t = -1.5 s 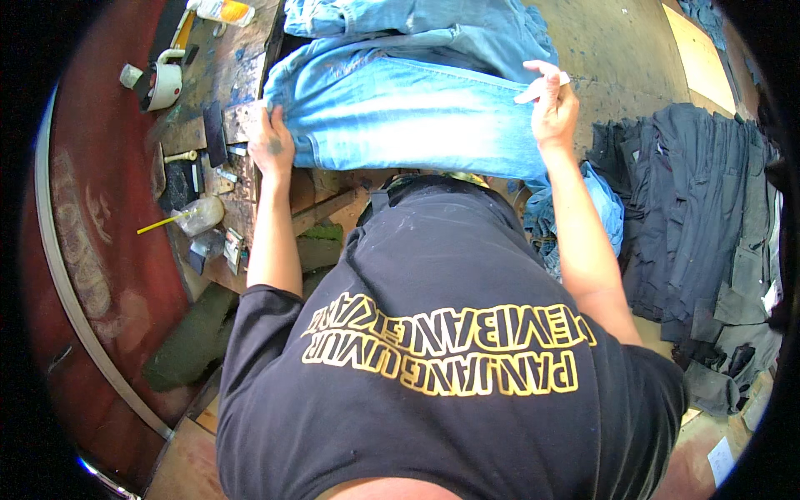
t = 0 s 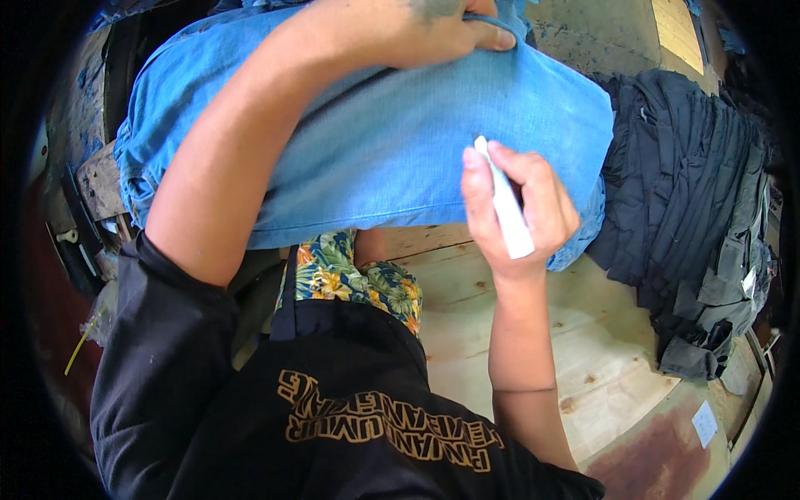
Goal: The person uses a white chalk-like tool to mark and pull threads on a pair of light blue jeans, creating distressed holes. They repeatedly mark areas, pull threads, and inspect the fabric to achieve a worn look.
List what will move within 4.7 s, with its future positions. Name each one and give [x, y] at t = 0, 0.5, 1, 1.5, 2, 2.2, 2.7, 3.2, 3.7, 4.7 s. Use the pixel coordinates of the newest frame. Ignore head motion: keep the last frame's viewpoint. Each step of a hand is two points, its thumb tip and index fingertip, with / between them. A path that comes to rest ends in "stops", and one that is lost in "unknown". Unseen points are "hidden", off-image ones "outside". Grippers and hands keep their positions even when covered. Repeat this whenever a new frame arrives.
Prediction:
light blue jeans: [388, 140] [398, 122] [401, 125] [399, 121] [398, 125] [400, 124] [398, 125] [396, 125] [402, 130] [371, 158]
white chalk-like cutting tool: [504, 197] [508, 141] [495, 210] [490, 177] [496, 168] [483, 201] [485, 199] [489, 191] [495, 195] [451, 150]
left hand: [502, 43]/[470, 37] [509, 36]/[478, 30] [513, 29]/[485, 24] [512, 33]/[479, 30] [503, 31]/[463, 26] [530, 33]/[482, 19] [519, 38]/[471, 22] [522, 29]/[481, 7] [534, 31]/[490, 9] [468, 56]/[448, 55]
right hand: [476, 151]/[497, 148] [492, 100]/[500, 100] [480, 165]/[494, 155] [475, 134]/[487, 140] [475, 125]/[484, 124] [469, 149]/[482, 152] [469, 146]/[479, 147] [472, 142]/[483, 151] [474, 147]/[484, 149] [434, 111]/[439, 111]

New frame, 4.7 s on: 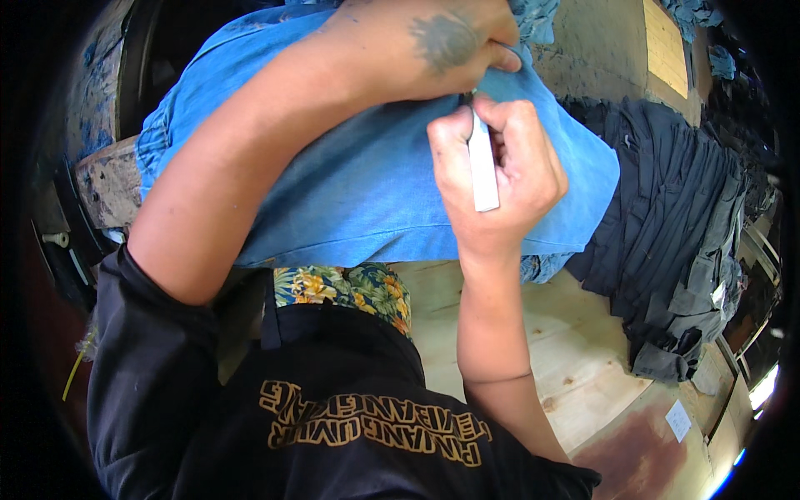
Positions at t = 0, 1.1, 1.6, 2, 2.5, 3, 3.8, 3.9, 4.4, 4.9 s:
light blue jeans: [394, 156] [393, 135] [400, 134] [404, 133] [410, 130] [411, 134] [407, 121] [405, 125] [416, 122] [415, 123]
white chalk-like cutting tool: [481, 156] [467, 178] [478, 171] [479, 201] [484, 192] [480, 203] [506, 149] [504, 150] [508, 172] [501, 189]
left hand: [505, 69]/[481, 64] [518, 35]/[494, 31] [512, 28]/[483, 22] [515, 29]/[483, 25] [520, 26]/[488, 21] [509, 32]/[470, 29] [519, 33]/[496, 17] [522, 34]/[498, 22] [531, 33]/[505, 12] [533, 31]/[504, 14]
right hand: [466, 117]/[476, 118] [455, 140]/[465, 138] [457, 131]/[472, 131] [465, 154]/[476, 153] [475, 149]/[484, 152] [468, 158]/[480, 157] [487, 101]/[502, 105] [483, 104]/[499, 108] [488, 128]/[503, 125] [483, 139]/[500, 141]

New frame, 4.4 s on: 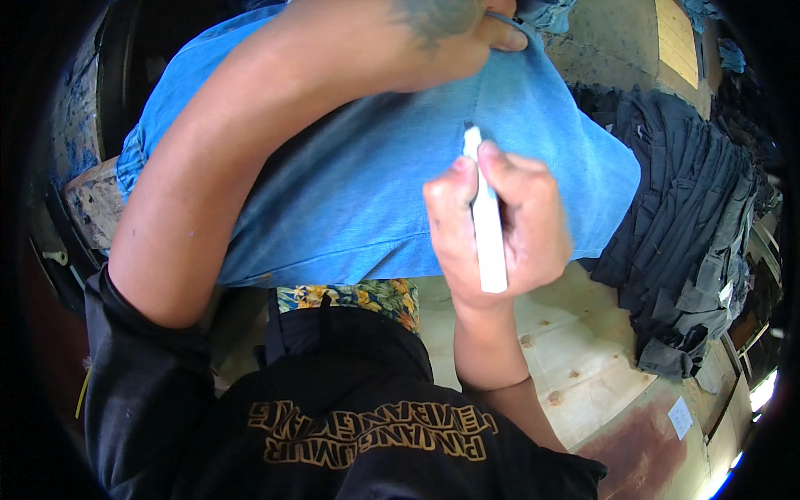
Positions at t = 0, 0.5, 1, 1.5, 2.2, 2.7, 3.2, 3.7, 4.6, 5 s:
light blue jeans: [388, 156] [386, 157] [380, 156] [375, 153] [419, 172] [411, 158] [334, 158] [351, 150] [342, 139] [342, 139]
white chalk-like cutting tool: [485, 212] [474, 233] [471, 226] [457, 211] [611, 205] [360, 273] [393, 161] [373, 222] [374, 197] [379, 197]
left hand: [515, 45]/[486, 17] [518, 43]/[485, 19] [511, 42]/[484, 15] [501, 35]/[473, 15] [307, 99]/[298, 20] [375, 109]/[342, 30] [390, 24]/[398, 3] [396, 3]/outside [391, 5]/outside [395, 5]/outside
right hand: [465, 160]/[479, 161] [458, 175]/[473, 182] [452, 167]/[464, 173] [438, 159]/[450, 161] [605, 174]/[624, 153] [350, 242]/[359, 232] [383, 111]/[386, 124] [372, 172]/[373, 170] [366, 148]/[366, 149] [364, 143]/[372, 142]

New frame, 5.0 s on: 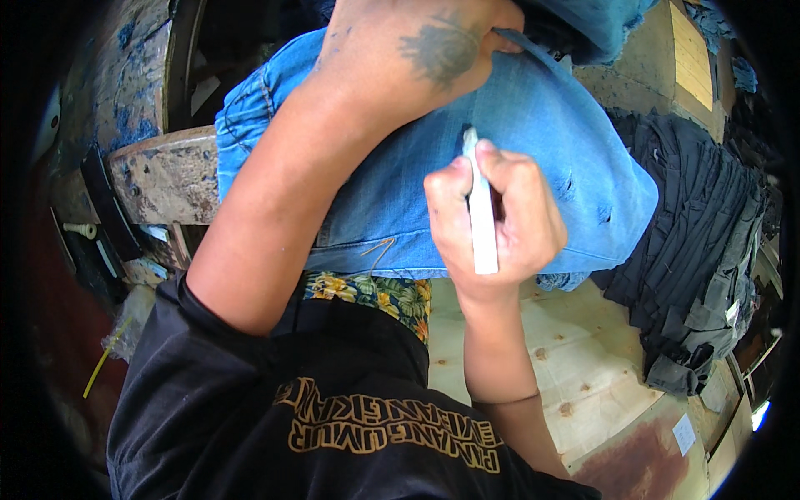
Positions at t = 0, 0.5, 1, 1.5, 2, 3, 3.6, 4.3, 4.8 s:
light blue jeans: [435, 150] [432, 154] [432, 155] [431, 156] [434, 157] [505, 219] [521, 181] [563, 223] [560, 227]
white chalk-like cutting tool: [480, 204] [466, 234] [463, 232] [463, 228] [463, 223] hidden [456, 267] hidden hidden
left hand: [495, 42]/[498, 31] [498, 38]/[495, 27] [502, 39]/[498, 25] [496, 39]/[494, 25] [496, 39]/[491, 29] [391, 159]/[392, 151] [320, 179]/[279, 154] [409, 233]/[396, 182] [404, 277]/[380, 197]
right hand: [468, 157]/[481, 158] [456, 185]/[467, 186] [452, 184]/[461, 186] [451, 178]/[459, 182] [452, 179]/[462, 186] [522, 177]/[524, 169] [444, 257]/[435, 233] [510, 326]/[490, 317] [477, 317]/[448, 295]

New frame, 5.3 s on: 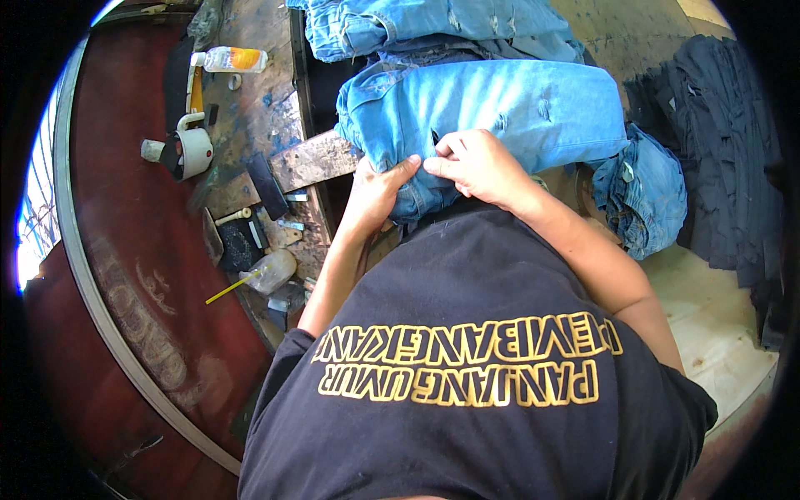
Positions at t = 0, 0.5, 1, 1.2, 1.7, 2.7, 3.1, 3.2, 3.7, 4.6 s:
left hand: [416, 158]/[412, 147] [423, 156]/[422, 147] [419, 154]/[420, 144] [417, 155]/[418, 147] [433, 153]/[437, 147] [418, 148]/[419, 138] [421, 150]/[422, 142] [419, 152]/[421, 146] [348, 137]/[284, 137] [494, 133]/[486, 116]
right hand: [425, 165]/[435, 170] [445, 153]/[445, 166] [442, 156]/[442, 166] [435, 165]/[438, 169] [451, 154]/[447, 164] [441, 162]/[442, 167] [438, 165]/[440, 168] [435, 168]/[439, 167] [544, 116]/[541, 102] [511, 106]/[506, 97]

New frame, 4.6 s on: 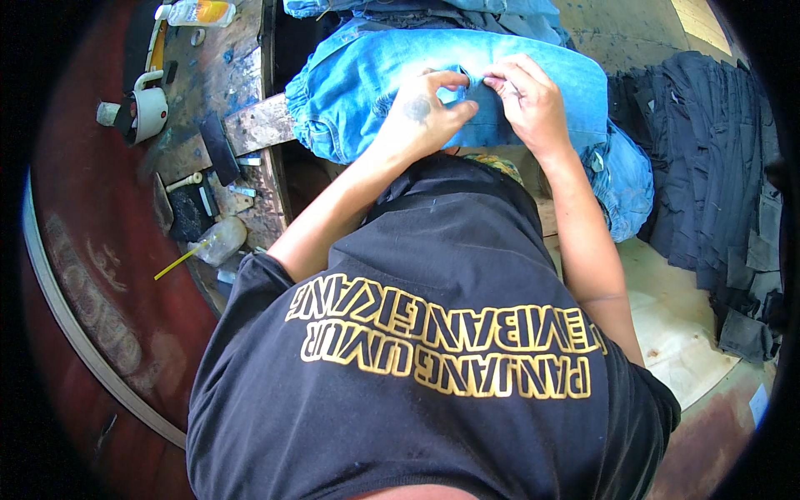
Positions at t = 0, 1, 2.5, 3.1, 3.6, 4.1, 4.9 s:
left hand: [470, 106]/[463, 87] [453, 98]/[456, 109] [439, 90]/[433, 85] [431, 81]/[422, 79] [449, 92]/[431, 118] [429, 104]/[426, 133] [427, 112]/[422, 141]
right hand: [493, 79]/[489, 70] [493, 89]/[497, 113] [499, 88]/[503, 108] [458, 98]/[456, 92] [459, 98]/[460, 100] [466, 109]/[465, 112] [462, 110]/[460, 116]

